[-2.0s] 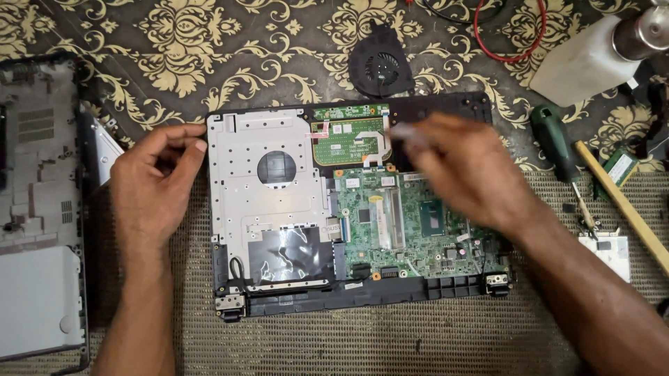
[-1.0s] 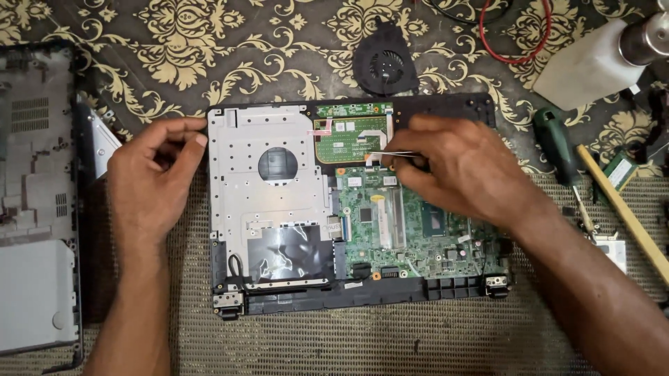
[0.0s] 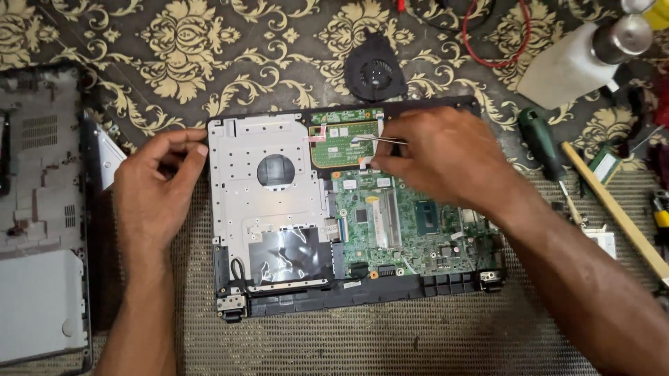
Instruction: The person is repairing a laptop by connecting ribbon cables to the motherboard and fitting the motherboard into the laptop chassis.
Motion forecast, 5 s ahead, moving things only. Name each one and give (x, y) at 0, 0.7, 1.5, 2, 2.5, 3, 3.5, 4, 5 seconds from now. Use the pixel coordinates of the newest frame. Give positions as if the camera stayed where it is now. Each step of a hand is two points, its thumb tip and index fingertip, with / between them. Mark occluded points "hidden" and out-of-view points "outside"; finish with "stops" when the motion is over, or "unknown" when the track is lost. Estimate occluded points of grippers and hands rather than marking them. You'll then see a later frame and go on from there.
metal tweezers: (385, 141) (397, 235) (388, 189) (531, 133) (527, 158) (528, 160) (536, 165) (534, 145) (534, 145)
left hand: (201, 150)/(203, 134) (203, 154)/(202, 137) (203, 154)/(203, 136) (203, 152)/(204, 136) (334, 261)/(337, 204) (340, 265)/(337, 192) (358, 308)/(365, 271) (200, 199)/(200, 184) (201, 199)/(201, 183)
right hand: (374, 159)/(385, 158) (399, 225)/(412, 221) (393, 169)/(368, 172) (509, 141)/(519, 105) (519, 169)/(526, 127) (519, 167)/(527, 129) (527, 169)/(537, 150) (504, 182)/(504, 165) (524, 186)/(507, 158)

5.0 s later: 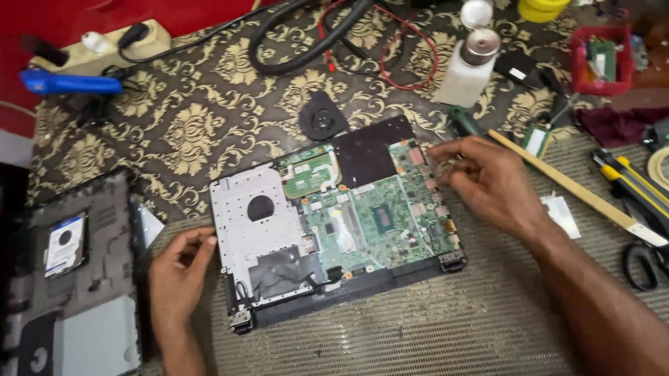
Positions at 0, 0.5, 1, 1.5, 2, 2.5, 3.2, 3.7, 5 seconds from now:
black cooling fan: (321, 118) (321, 118) (321, 118) (321, 118) (321, 118) (321, 118) (322, 116) (300, 110) (208, 323)
left hand: (212, 241)/(211, 230) (215, 245)/(217, 237) (217, 244)/(216, 231) (217, 244)/(216, 231) (217, 243)/(215, 231) (212, 241)/(209, 228) (325, 137)/(300, 104) (293, 108)/(285, 93) (190, 308)/(192, 281)
right hand: (453, 174)/(431, 156) (439, 175)/(424, 161) (441, 174)/(428, 159) (445, 174)/(432, 157) (445, 171)/(433, 156) (442, 172)/(431, 155) (441, 173)/(429, 161) (442, 174)/(430, 162) (474, 264)/(466, 220)

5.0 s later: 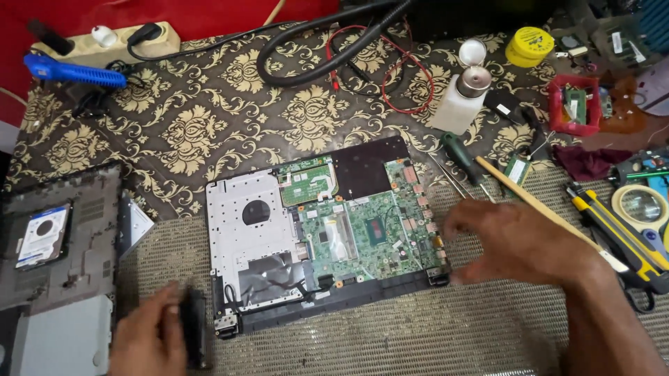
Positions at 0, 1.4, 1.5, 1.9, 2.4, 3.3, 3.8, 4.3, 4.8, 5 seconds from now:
open laptop chassis with motherboard: (324, 230) (320, 222) (318, 222) (317, 226) (320, 229) (316, 236) (324, 237) (335, 241) (334, 240) (341, 240)
black cooling fan: (192, 326) (156, 324) stops
left hand: (171, 312)/(175, 283) (247, 334)/(240, 317) (252, 340)/(244, 321) (304, 365)/(299, 347) (229, 314)/(215, 281) (236, 321)/(213, 291) (248, 342)/(235, 315) (306, 370)/(307, 369) (228, 201)/(215, 162) (230, 205)/(225, 170)
right hand: (457, 282)/(451, 240) (448, 250)/(435, 214) (446, 244)/(433, 206) (444, 188)/(429, 169) (432, 229)/(427, 227) (406, 240)/(404, 231) (408, 238)/(401, 210) (417, 226)/(389, 185) (448, 319)/(428, 226) (455, 306)/(422, 218)

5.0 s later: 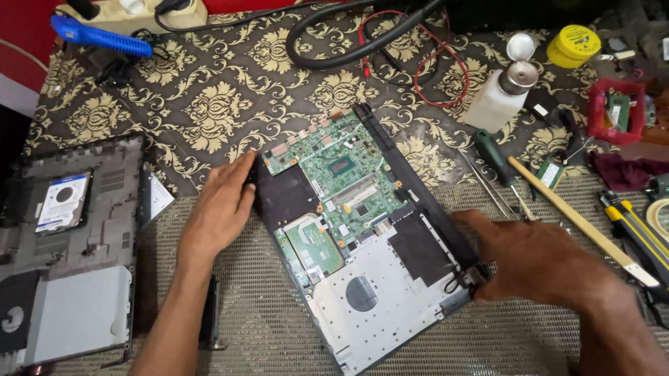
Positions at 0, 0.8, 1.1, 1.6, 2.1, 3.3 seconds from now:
open laptop chassis with motherboard: (364, 232) (358, 230) (355, 233) (358, 223) (366, 215) (366, 215)
left hand: (253, 188)/(250, 152) (229, 282)/(223, 250) (258, 293)/(227, 239) (265, 311)/(237, 266) (268, 317)/(241, 265) (281, 210)/(284, 173)
right hand: (479, 308)/(450, 217) (464, 194)/(477, 185) (467, 228)/(467, 214) (479, 216)/(474, 197) (479, 202)/(479, 185) (471, 180)/(477, 174)

